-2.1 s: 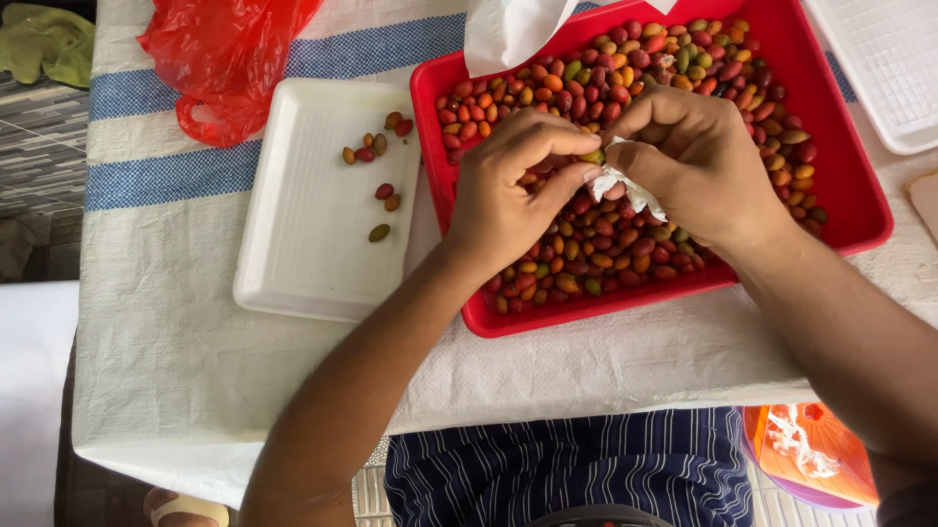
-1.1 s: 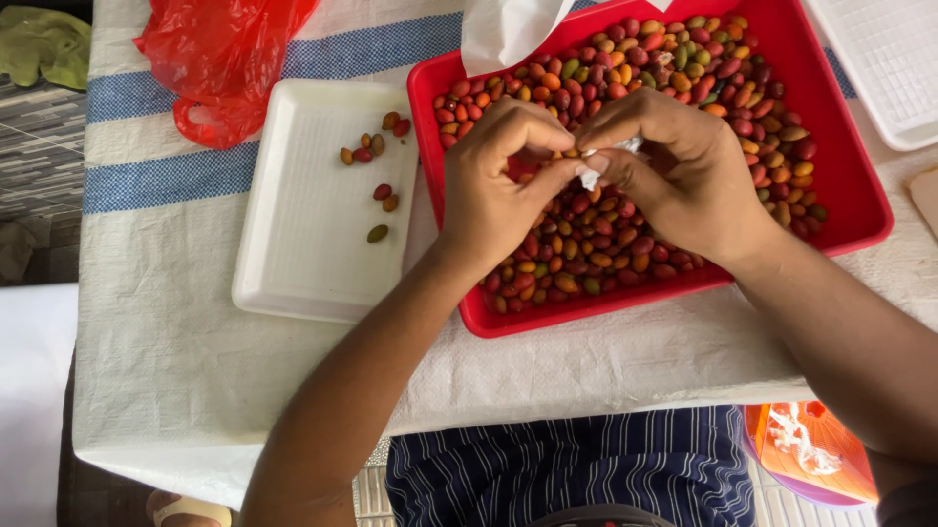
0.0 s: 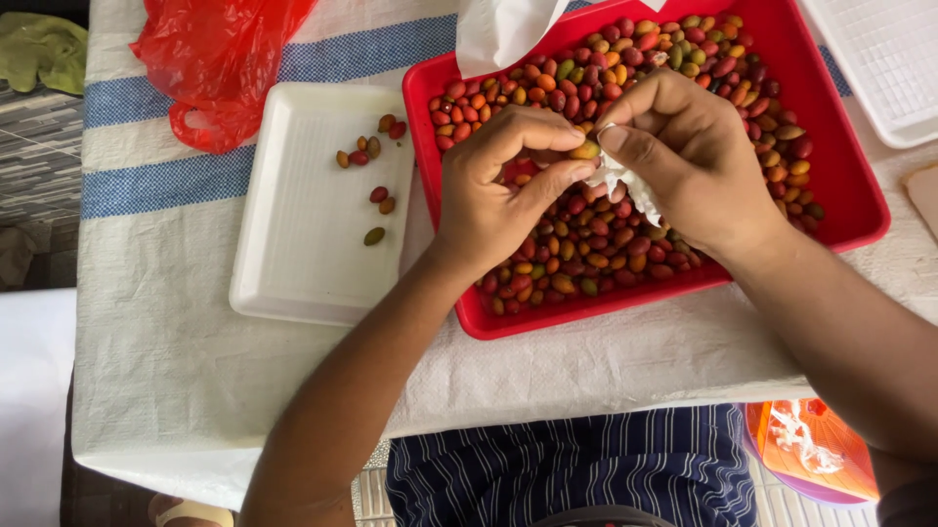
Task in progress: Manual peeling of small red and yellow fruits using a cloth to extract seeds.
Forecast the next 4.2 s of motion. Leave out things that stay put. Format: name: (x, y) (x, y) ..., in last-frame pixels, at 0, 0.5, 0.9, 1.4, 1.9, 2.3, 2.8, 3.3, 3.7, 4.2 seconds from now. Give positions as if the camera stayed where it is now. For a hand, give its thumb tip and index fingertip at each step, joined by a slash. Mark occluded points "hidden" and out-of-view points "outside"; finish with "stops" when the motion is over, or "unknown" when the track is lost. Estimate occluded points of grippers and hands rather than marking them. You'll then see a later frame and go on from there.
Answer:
crumpled white tissue: (621, 177) (615, 183) (605, 180) (614, 183) (633, 192) (608, 142) (612, 142) (608, 144) (607, 142) (620, 133)
yellow-green oval fruit: (585, 149) (585, 155) (583, 156) (580, 158) (606, 176) (568, 132) (578, 140) (572, 133) (578, 143) (580, 141)
left hand: (588, 167)/(576, 143) (590, 168)/(576, 156) (576, 151)/(577, 143) (590, 170)/(572, 148) (609, 189)/(592, 156) (567, 141)/(556, 125) (579, 151)/(564, 138) (568, 141)/(563, 127) (579, 149)/(578, 131) (576, 149)/(577, 125)
right hand: (603, 135)/(604, 134) (601, 138)/(609, 136) (593, 142)/(593, 135) (590, 155)/(589, 153) (600, 144)/(599, 143) (580, 166)/(564, 117) (596, 147)/(579, 123) (595, 140)/(569, 114) (593, 142)/(574, 130) (606, 132)/(589, 125)

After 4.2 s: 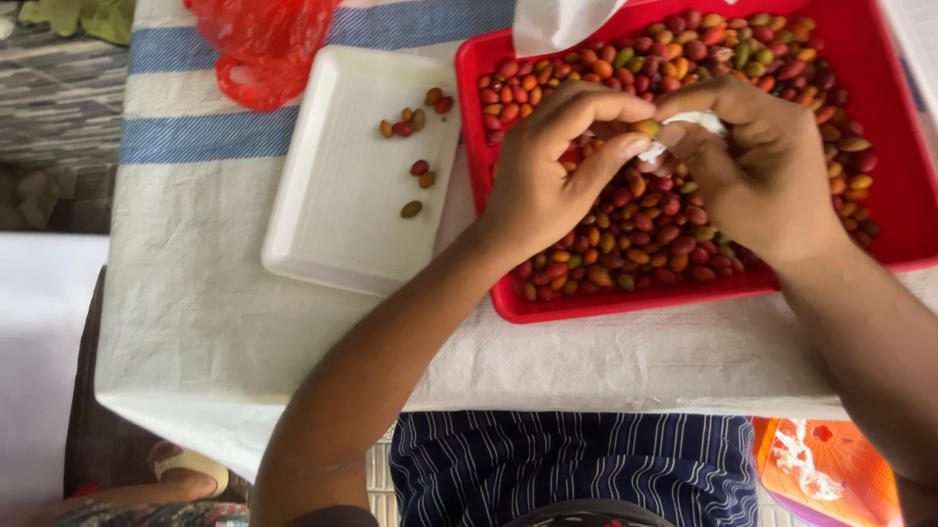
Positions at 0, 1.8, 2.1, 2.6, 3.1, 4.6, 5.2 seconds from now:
crumpled white tissue: (683, 126) (699, 94) (699, 91) (662, 120) (657, 140) (678, 136) (674, 153)
yellow-green oval fruit: (646, 129) (381, 85) stops
orange-red oval fruit: hidden hidden hidden hidden (621, 113) (644, 147) (643, 146)
left hand: (639, 136)/(644, 112) (534, 63)/(514, 22) (598, 188)/(595, 185) (616, 156)/(618, 144) (623, 131)/(624, 100) (652, 161)/(643, 147) (645, 153)/(641, 138)
right hand: (668, 124)/(651, 115) (689, 117)/(683, 64) (710, 121)/(688, 58) (663, 131)/(672, 100) (643, 151)/(637, 118) (659, 132)/(661, 133) (657, 131)/(664, 133)

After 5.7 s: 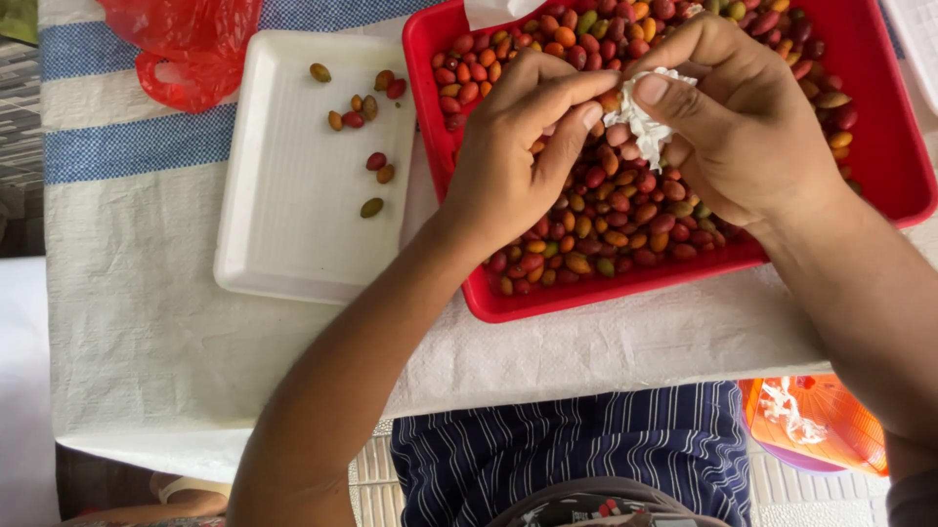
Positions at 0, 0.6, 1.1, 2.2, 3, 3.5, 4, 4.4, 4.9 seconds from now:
crumpled white tissue: (645, 114) (634, 135) (648, 136) (647, 137) (654, 127) (649, 137) (657, 125) (653, 122) (652, 117)
orange-red oval fruit: (610, 101) (600, 117) (617, 124) (616, 115) (616, 126) (607, 119) (620, 118) (611, 131) (605, 123)
left hand: (592, 110)/(612, 77) (608, 123)/(599, 99) (625, 132)/(616, 106) (615, 125)/(621, 88) (630, 140)/(613, 118) (603, 126)/(610, 103) (600, 122)/(624, 97) (625, 144)/(615, 120) (622, 142)/(600, 117)
right hand: (640, 82)/(646, 77) (619, 114)/(624, 108) (634, 97)/(644, 101) (640, 96)/(645, 97) (636, 109)/(649, 96) (632, 119)/(642, 105) (643, 95)/(650, 85) (631, 109)/(643, 99) (619, 121)/(628, 102)

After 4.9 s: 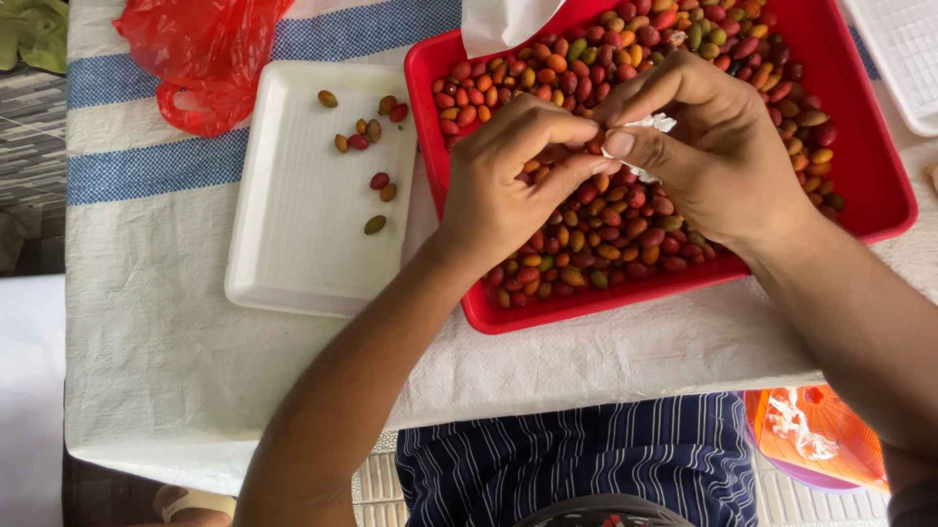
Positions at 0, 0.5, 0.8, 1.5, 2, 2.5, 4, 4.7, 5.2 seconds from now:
crumpled white tissue: (639, 138) (640, 147) (644, 143) (643, 142) (640, 130) (634, 153) (643, 148) (644, 143) (659, 126)
left hand: (612, 160)/(590, 138) (601, 147)/(594, 131) (604, 151)/(601, 144) (607, 154)/(600, 148) (612, 154)/(594, 141) (592, 138)/(578, 127) (608, 149)/(602, 142) (627, 171)/(603, 155) (584, 131)/(583, 142)
right hand: (608, 141)/(616, 124) (620, 131)/(626, 120) (623, 128)/(632, 115) (621, 123)/(634, 116) (611, 133)/(624, 124) (618, 134)/(621, 120) (625, 124)/(633, 118) (627, 125)/(632, 118) (643, 88)/(653, 91)

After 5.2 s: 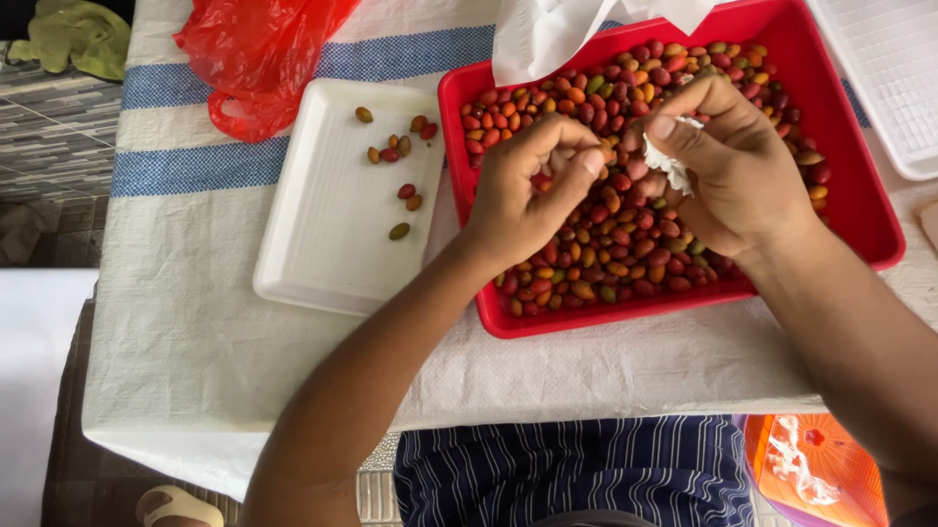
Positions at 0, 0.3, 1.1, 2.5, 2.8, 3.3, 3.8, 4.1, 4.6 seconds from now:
crumpled white tissue: (667, 158) (650, 158) (622, 158) (621, 151) (616, 159) (644, 147) (643, 150) (650, 146) (645, 155)
orange-red oval fruit: (605, 152) (604, 158) hidden (386, 145) stops
dark red oval fruit: hidden hidden hidden (584, 161) (585, 156) (614, 176) (604, 167) stops
left hand: (600, 158)/(598, 168) (594, 160)/(589, 184) (410, 91)/(399, 93) (584, 172)/(580, 161) (601, 171)/(598, 154) (621, 185)/(607, 177) (614, 176)/(598, 168) (610, 173)/(609, 153) (603, 177)/(611, 160)
right hand: (653, 125)/(662, 128) (644, 134)/(641, 130) (638, 156)/(609, 135) (617, 162)/(614, 130) (612, 172)/(602, 145) (621, 154)/(636, 141) (625, 160)/(632, 149) (639, 146)/(642, 135) (632, 157)/(632, 145)

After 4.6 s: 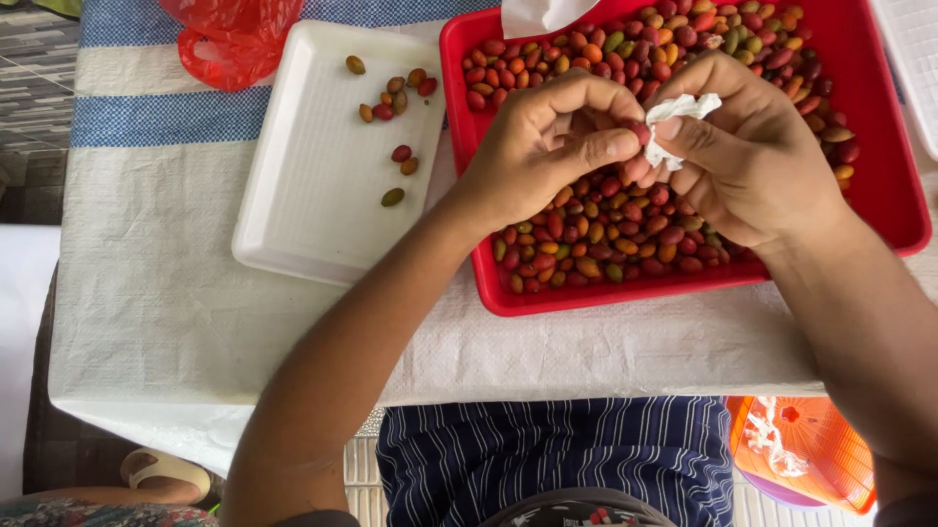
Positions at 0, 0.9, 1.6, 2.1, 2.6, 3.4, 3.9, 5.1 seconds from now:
dark red oval fruit: (638, 132) (622, 120) (628, 117) (631, 130) (628, 130) hidden hidden (629, 110)
left hand: (631, 144)/(641, 125) (615, 127)/(634, 91) (618, 127)/(640, 81) (631, 147)/(648, 89) (640, 147)/(637, 116) unknown
right hand: (660, 124)/(662, 109) (645, 133)/(649, 113) (652, 126)/(663, 111) (655, 126)/(671, 114) (643, 129)/(661, 118) (644, 121)/(662, 118) stops

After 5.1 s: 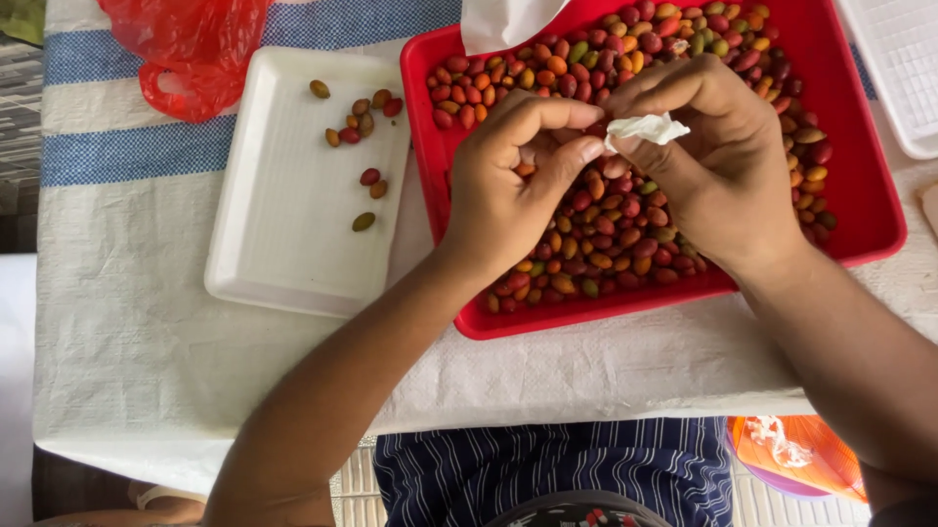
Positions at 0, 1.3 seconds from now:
right hand: (614, 134)/(631, 117) (631, 127)/(645, 113)

